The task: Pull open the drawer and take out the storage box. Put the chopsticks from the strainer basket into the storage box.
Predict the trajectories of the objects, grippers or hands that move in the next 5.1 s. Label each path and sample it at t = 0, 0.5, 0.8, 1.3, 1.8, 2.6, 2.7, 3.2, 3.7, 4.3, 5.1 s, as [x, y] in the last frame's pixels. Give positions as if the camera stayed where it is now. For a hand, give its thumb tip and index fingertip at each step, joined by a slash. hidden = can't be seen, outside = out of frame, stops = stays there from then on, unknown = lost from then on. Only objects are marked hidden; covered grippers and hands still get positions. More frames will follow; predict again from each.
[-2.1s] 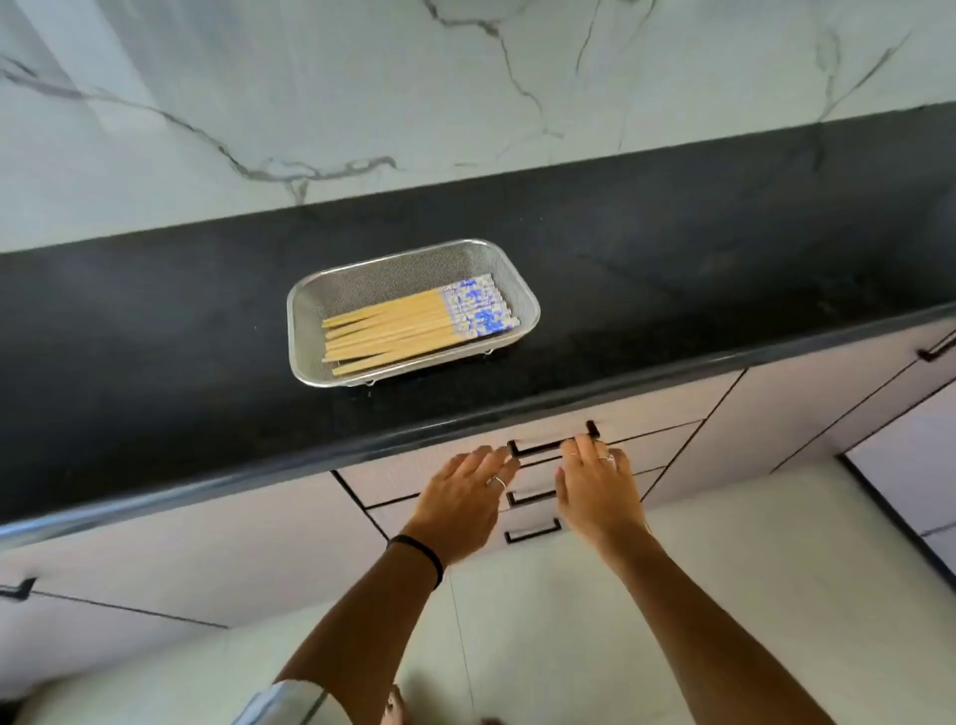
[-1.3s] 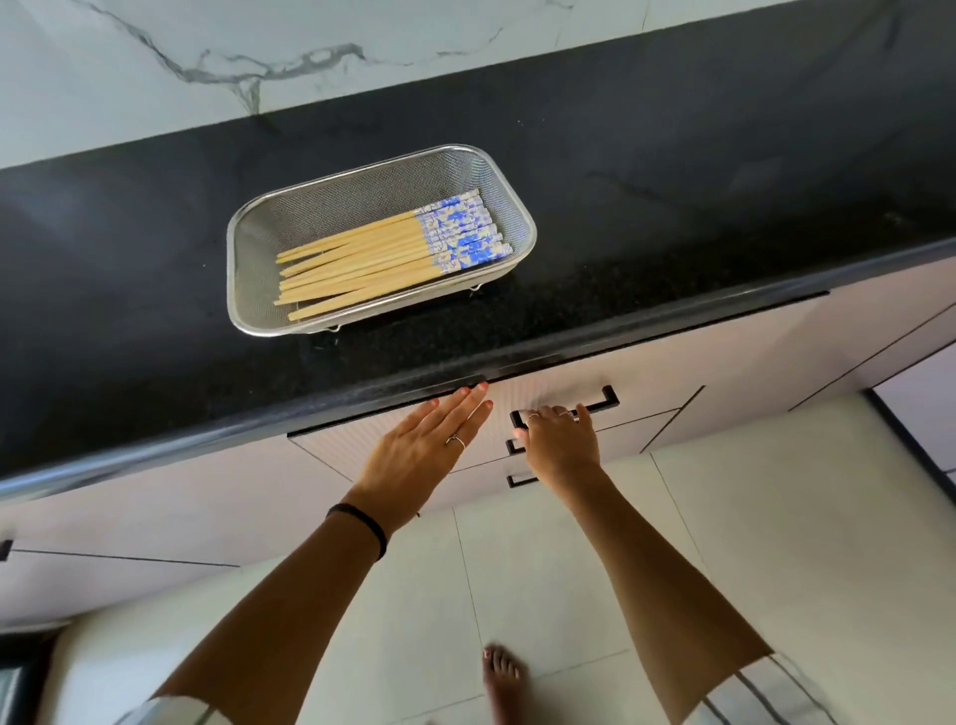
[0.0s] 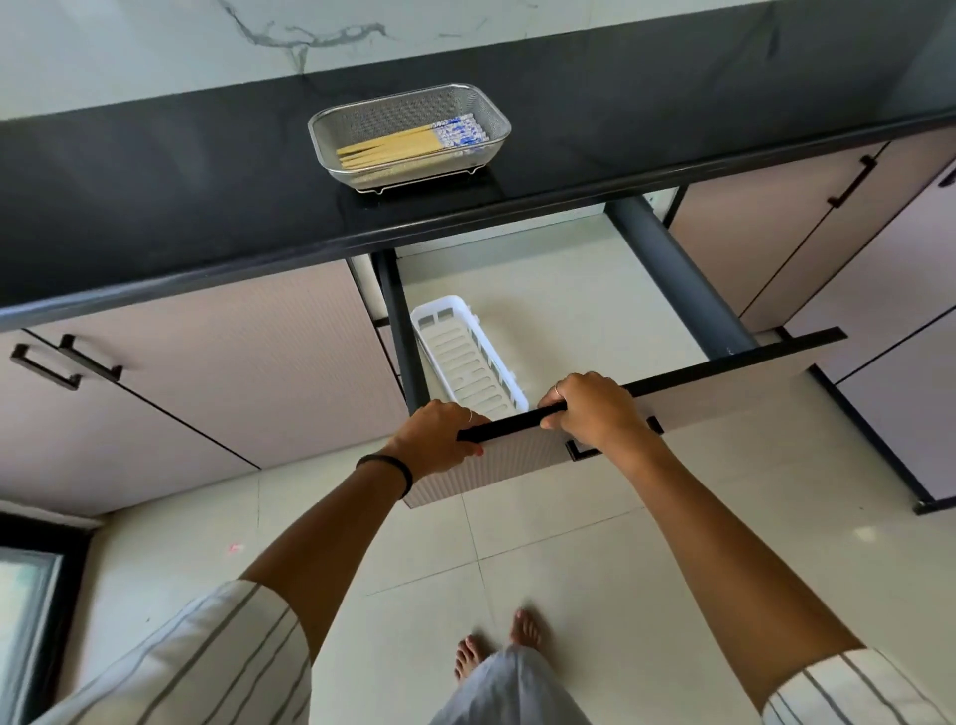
kitchen drawer with pink front and black handle: [565, 336] [582, 371] [587, 369] [542, 349] stops
bunch of wooden chopsticks with blue-white ends: hidden hidden hidden hidden hidden [407, 146] [408, 148] [404, 126] [455, 111] [470, 382] [473, 379]
left hand: [480, 443]/[490, 416] [495, 495]/[504, 472] [501, 487]/[498, 476] [457, 408]/[447, 383] [348, 228]/[337, 185] [349, 146]/[326, 122] [348, 149]/[324, 124] [355, 156]/[318, 127] [366, 175]/[339, 145] [367, 177]/[332, 139] [366, 190]/[332, 149]
right hand: [542, 421]/[541, 404] [565, 483]/[562, 462] [560, 462]/[595, 477] [477, 411]/[487, 425] [396, 246]/[399, 242] [424, 183]/[424, 136] [432, 175]/[424, 144] [449, 135]/[427, 112] [473, 156]/[460, 160] [481, 412]/[476, 411] [486, 390]/[480, 399]

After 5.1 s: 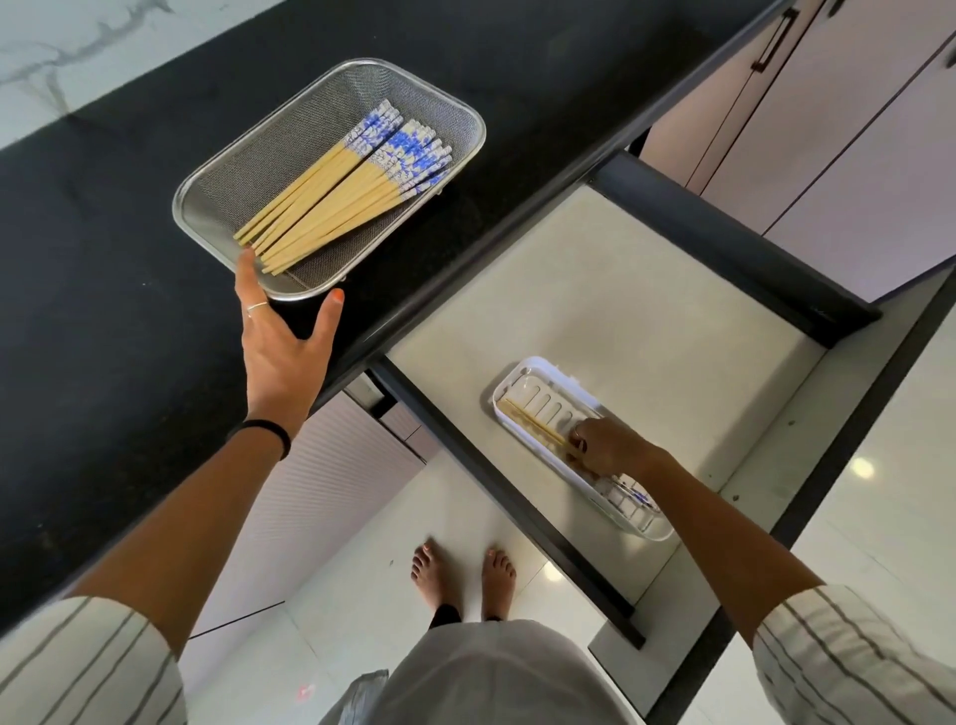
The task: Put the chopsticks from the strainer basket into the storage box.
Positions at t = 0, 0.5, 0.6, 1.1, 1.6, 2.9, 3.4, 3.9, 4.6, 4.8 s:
bunch of wooden chopsticks with blue-white ends: hidden hidden hidden hidden [296, 180] outside [575, 384] [584, 441] [577, 446] [574, 443]
left hand: [338, 292]/[245, 250] [335, 299]/[245, 247] [334, 303]/[246, 247] [331, 307]/[246, 247] [313, 298]/[233, 242] stops
right hand: [577, 448]/[578, 463] [571, 441]/[568, 444] [565, 439]/[565, 444] [567, 445]/[557, 440] [377, 159]/[360, 144] [431, 69]/[416, 86] [559, 372]/[551, 379] [569, 448]/[566, 445] [564, 416]/[559, 407] [565, 419]/[564, 409]

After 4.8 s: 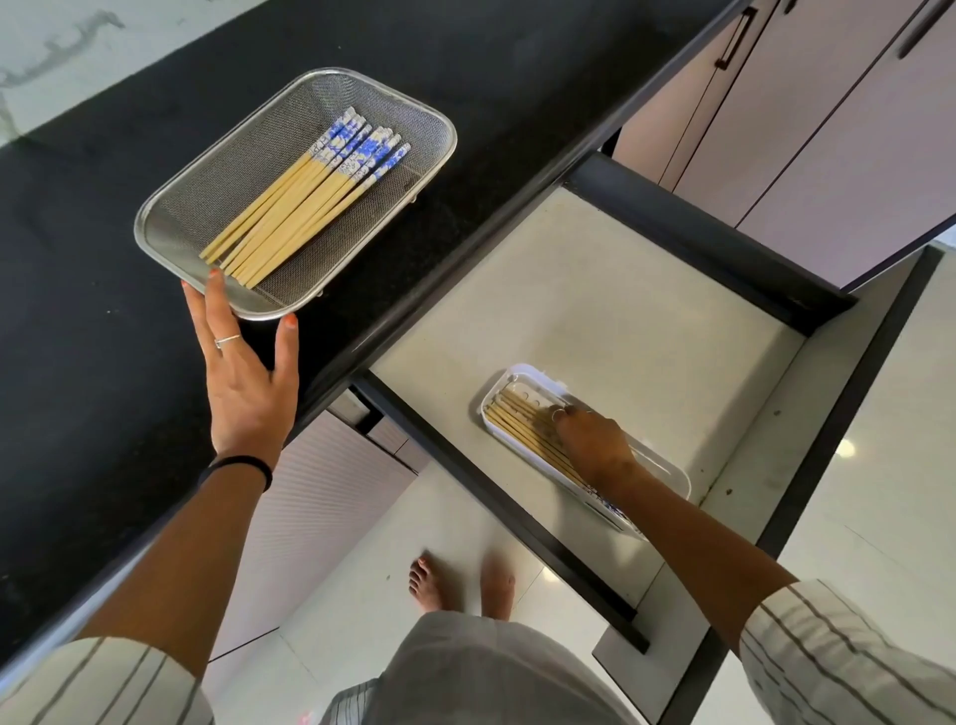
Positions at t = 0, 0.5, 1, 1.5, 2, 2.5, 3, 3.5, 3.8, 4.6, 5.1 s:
bunch of wooden chopsticks with blue-white ends: hidden hidden hidden hidden [311, 208] [308, 201] [256, 129] outside [535, 264] [579, 438] [566, 448]
left hand: [288, 317]/[212, 271] [287, 318]/[211, 271] [287, 317]/[212, 271] [284, 319]/[206, 264] [291, 316]/[206, 261] [290, 313]/[204, 258] [294, 314]/[195, 258] [301, 321]/[200, 263] stops
right hand: [554, 424]/[553, 413] [553, 440]/[551, 434] [545, 446]/[540, 426] [532, 352]/[514, 325] [328, 213]/[294, 160] [327, 199]/[289, 183] [308, 130]/[250, 108] [395, 36]/[388, 36] [520, 272]/[520, 285] [567, 447]/[565, 429] [555, 438]/[557, 431]

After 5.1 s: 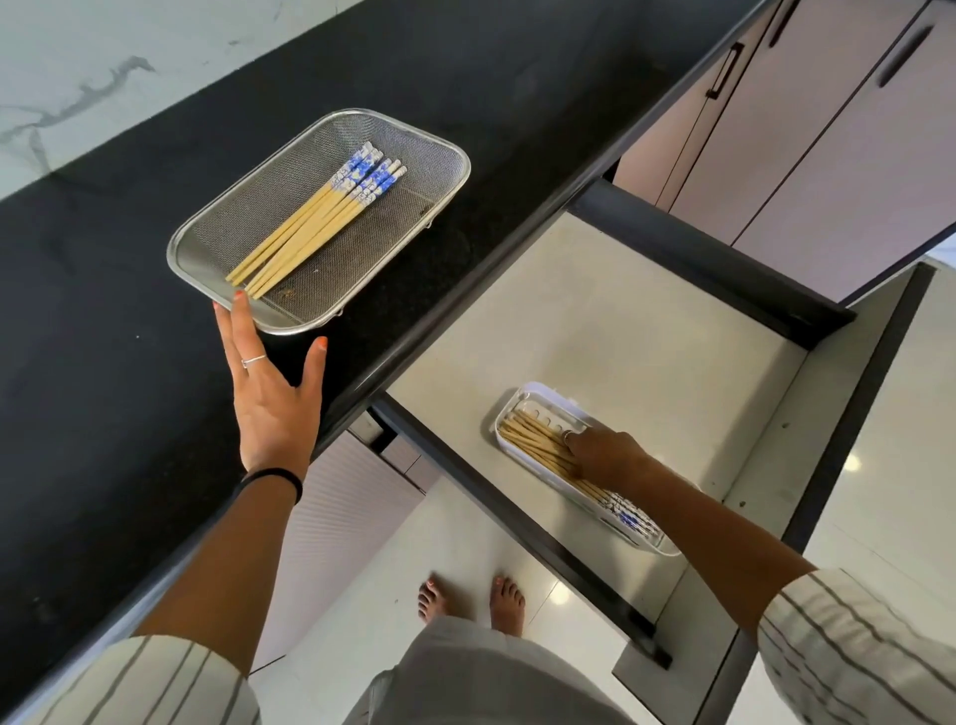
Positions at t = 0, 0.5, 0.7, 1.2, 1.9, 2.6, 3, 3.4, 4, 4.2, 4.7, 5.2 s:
right hand: [569, 454]/[570, 447] [597, 477]/[571, 451] [597, 479]/[569, 447] [604, 481]/[586, 449] [589, 459]/[591, 460] [601, 486]/[554, 451] [598, 489]/[548, 458] [584, 473]/[536, 452] [582, 471]/[545, 452] [585, 480]/[546, 450] [575, 473]/[541, 440] [531, 349]/[518, 327]

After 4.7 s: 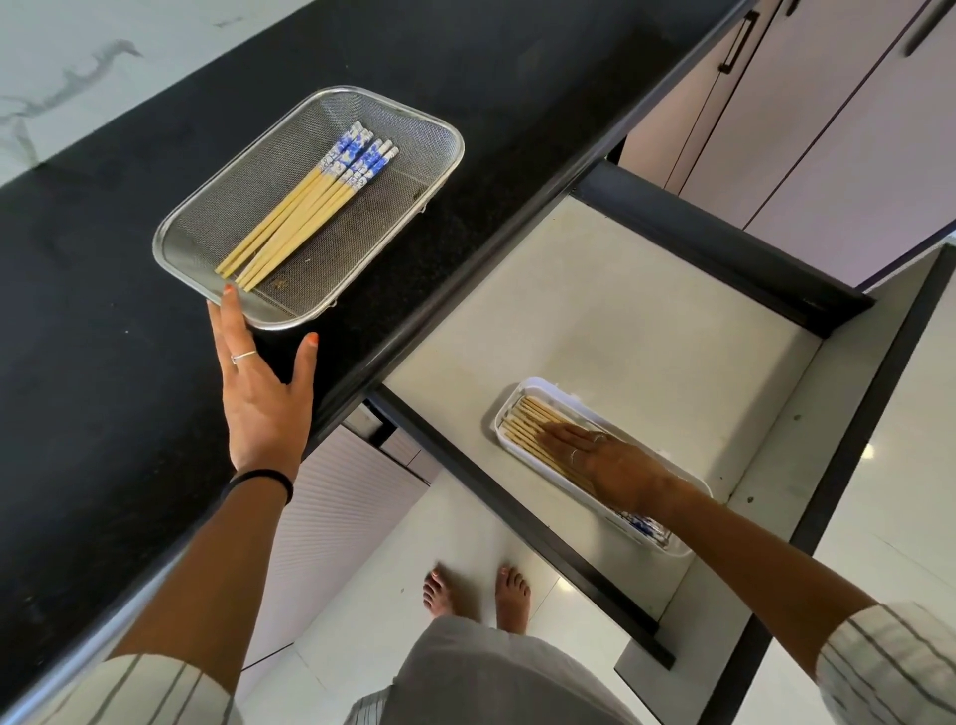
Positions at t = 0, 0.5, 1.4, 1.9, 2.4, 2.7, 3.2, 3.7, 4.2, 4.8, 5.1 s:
bunch of wooden chopsticks with blue-white ends: hidden hidden [301, 208] [274, 181] outside [518, 222] [588, 448] [588, 453] [587, 455] [599, 460] hidden
left hand: [310, 338]/[225, 287] [307, 336]/[218, 282] [309, 333]/[209, 280] [306, 331]/[206, 280] [309, 334]/[228, 283] [313, 338]/[232, 288] [306, 339]/[229, 292] [304, 335]/[224, 288] stops
right hand: [577, 468]/[542, 434] [528, 342]/[516, 319] [345, 225]/[291, 191] [330, 192]/[283, 176] [323, 62]/[305, 51] [512, 251]/[497, 255] [586, 460]/[576, 445] [574, 467]/[579, 459] [575, 445]/[557, 425] [553, 381]/[540, 368] [461, 245]/[446, 239]

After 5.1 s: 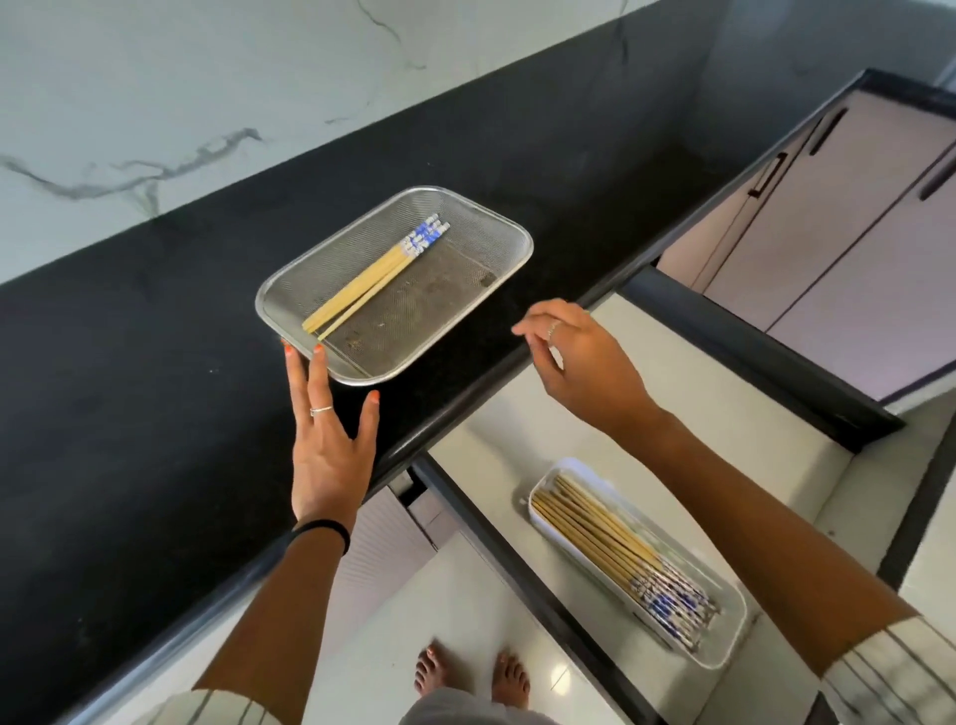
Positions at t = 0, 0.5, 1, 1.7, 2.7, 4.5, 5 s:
bunch of wooden chopsticks with blue-white ends: [378, 278] [378, 278] [378, 275] [387, 217] [625, 538] [619, 551] [625, 547]
left hand: [374, 397]/[315, 344] [380, 395]/[316, 341] [378, 395]/[311, 342] [382, 395]/[320, 339] [354, 372]/[305, 333] [453, 564]/[440, 502] [530, 603]/[517, 537]
right hand: [531, 335]/[516, 327] [402, 281]/[392, 276] [397, 288]/[363, 266] [417, 231]/[383, 214] [617, 540]/[611, 522] [605, 581]/[576, 553] [638, 577]/[619, 540]

